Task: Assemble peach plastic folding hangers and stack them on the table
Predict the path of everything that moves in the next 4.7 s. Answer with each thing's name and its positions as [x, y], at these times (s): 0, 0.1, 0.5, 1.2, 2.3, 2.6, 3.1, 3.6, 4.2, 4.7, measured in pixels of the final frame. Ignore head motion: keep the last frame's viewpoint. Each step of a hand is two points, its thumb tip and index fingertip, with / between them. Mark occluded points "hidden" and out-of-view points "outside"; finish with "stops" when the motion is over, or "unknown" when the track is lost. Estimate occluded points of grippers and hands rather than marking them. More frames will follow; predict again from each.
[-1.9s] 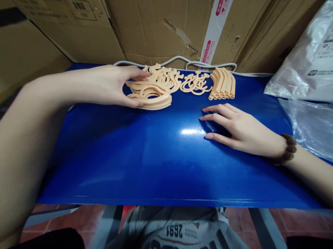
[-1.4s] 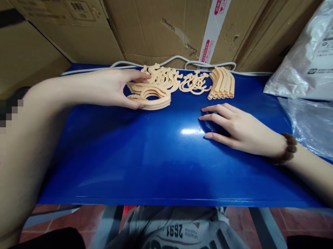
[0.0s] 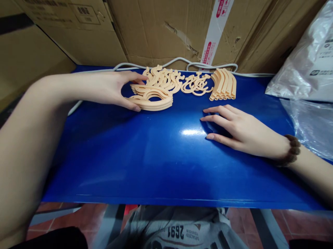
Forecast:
curved peach hanger arm: [234, 83] [234, 83] [234, 83] [234, 83] [234, 83] [236, 82] [238, 83] [227, 96] [185, 111] [187, 122]
left hand: [140, 107]/[145, 77] [138, 107]/[144, 76] [137, 107]/[144, 77] [138, 109]/[143, 72] [192, 133]/[196, 116] [192, 133]/[196, 116] [191, 133]/[196, 116] [200, 129]/[213, 106] [195, 118]/[195, 116] [192, 127]/[192, 118]
right hand: [208, 137]/[201, 122] [209, 138]/[201, 122] [208, 138]/[201, 121] [209, 138]/[201, 121] [241, 87]/[241, 83] [233, 83]/[237, 83] [237, 85]/[238, 78] [230, 98]/[229, 85] [209, 82]/[206, 80] [204, 76]/[207, 80]

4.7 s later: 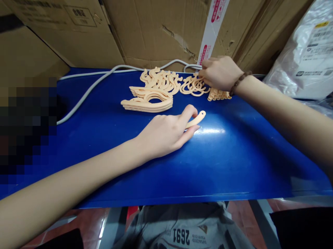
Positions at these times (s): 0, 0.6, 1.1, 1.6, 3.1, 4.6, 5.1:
curved peach hanger arm: [191, 123] [191, 127] [188, 124] [192, 122] [177, 125] stops
peach hanger hook: [199, 79] [210, 74] [216, 99] [217, 101] [218, 106] [217, 107] [221, 108]
left hand: [194, 127]/[192, 119] [190, 130]/[184, 130] [190, 126]/[182, 126] [194, 125]/[187, 124] [197, 129]/[190, 125] [195, 129]/[189, 128] [193, 131]/[188, 130]
right hand: [202, 77]/[204, 81] [202, 86]/[203, 88] [208, 108]/[209, 109] [209, 111]/[208, 100] [208, 116]/[210, 100] [207, 118]/[204, 94] [207, 117]/[205, 95]

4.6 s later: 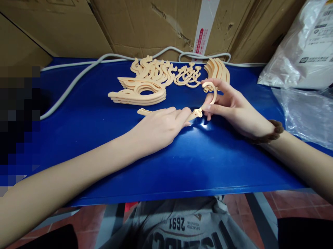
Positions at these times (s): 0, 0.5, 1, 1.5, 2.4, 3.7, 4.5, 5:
curved peach hanger arm: [169, 119] [170, 119] [169, 120] [168, 120] [171, 135] [167, 134] [166, 134] [164, 129]
peach hanger hook: [213, 97] [217, 98] [217, 100] [216, 100] [199, 93] [189, 95] [189, 95] [183, 88]
curved peach hanger arm: hidden hidden hidden hidden [228, 74] [243, 88] [258, 67] [210, 101]
left hand: [189, 121]/[183, 121] [188, 124]/[183, 123] [185, 124]/[188, 117] [184, 123]/[188, 118] [195, 118]/[191, 123] [189, 114]/[191, 115] [190, 114]/[192, 114] [185, 105]/[187, 106]
right hand: [202, 109]/[200, 83] [202, 108]/[201, 84] [202, 108]/[198, 87] [204, 111]/[199, 90] [235, 75]/[235, 58] [247, 82]/[254, 71] [254, 79]/[263, 58] [206, 110]/[210, 110]

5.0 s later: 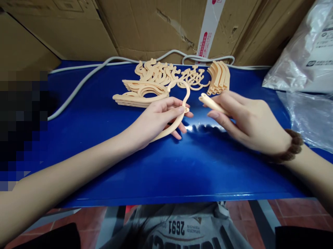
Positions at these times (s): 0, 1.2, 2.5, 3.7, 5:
peach hanger hook: [186, 92] [188, 96] [192, 102] [196, 102] [205, 110]
curved peach hanger arm: [213, 105] [200, 119] [200, 126] [201, 130] [213, 130]
left hand: [187, 109]/[190, 109] [191, 110]/[193, 114] [191, 120]/[194, 120] [192, 124]/[195, 123] [193, 134]/[193, 128]
right hand: [209, 115]/[212, 114] [200, 123]/[197, 117] [200, 128]/[201, 130] [200, 131]/[200, 136] [199, 135]/[208, 133]

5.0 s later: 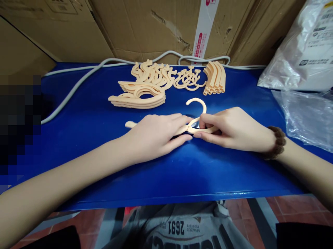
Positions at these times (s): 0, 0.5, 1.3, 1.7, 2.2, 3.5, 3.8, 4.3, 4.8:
curved peach hanger arm: [159, 131] [160, 129] [156, 125] [157, 127] [164, 130] [195, 129] stops
peach hanger hook: [201, 109] [198, 113] [197, 107] [199, 108] [193, 105] [198, 110] [197, 108] [203, 106] [205, 108]
curved peach hanger arm: [209, 129] [211, 127] [211, 109] [206, 106] [197, 104] [198, 104] [198, 102] [204, 101] [209, 103]
small wavy peach hanger clip: hidden hidden hidden hidden hidden hidden [142, 66] [143, 66] outside
left hand: [190, 134]/[190, 128] [190, 136]/[181, 133] [191, 130]/[181, 126] [192, 133]/[183, 128] [193, 139]/[187, 130] [163, 75]/[160, 74] [146, 58]/[141, 60] [151, 64]/[142, 65] outside
right hand: [195, 135]/[204, 133] [195, 135]/[207, 130] [207, 112]/[205, 112] [203, 119]/[198, 114] [201, 121]/[198, 119] [207, 110]/[206, 110] [196, 127]/[193, 122] [193, 131]/[196, 130] [196, 131]/[196, 129]

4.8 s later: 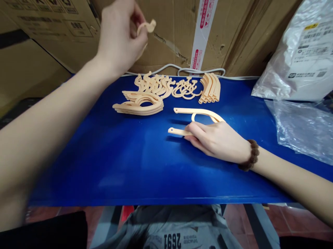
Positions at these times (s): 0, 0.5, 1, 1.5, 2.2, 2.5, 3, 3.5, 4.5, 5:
curved peach hanger arm: [200, 111] [202, 110] [204, 106] [205, 103] [203, 108] [202, 109] [200, 110] [200, 111] [201, 107] [201, 108]
small wavy peach hanger clip: [145, 29] [176, 120] [174, 126] [174, 128] [173, 131] [175, 131] [175, 132] [175, 132] [174, 134] [171, 136]
left hand: [153, 24]/[145, 27] [178, 122]/[171, 124] [174, 126]/[167, 132] [173, 128]/[165, 136] [180, 136]/[167, 132] [179, 136]/[167, 131] [177, 135]/[165, 133] [178, 135]/[164, 132] [176, 135]/[163, 135] [176, 136]/[163, 137]

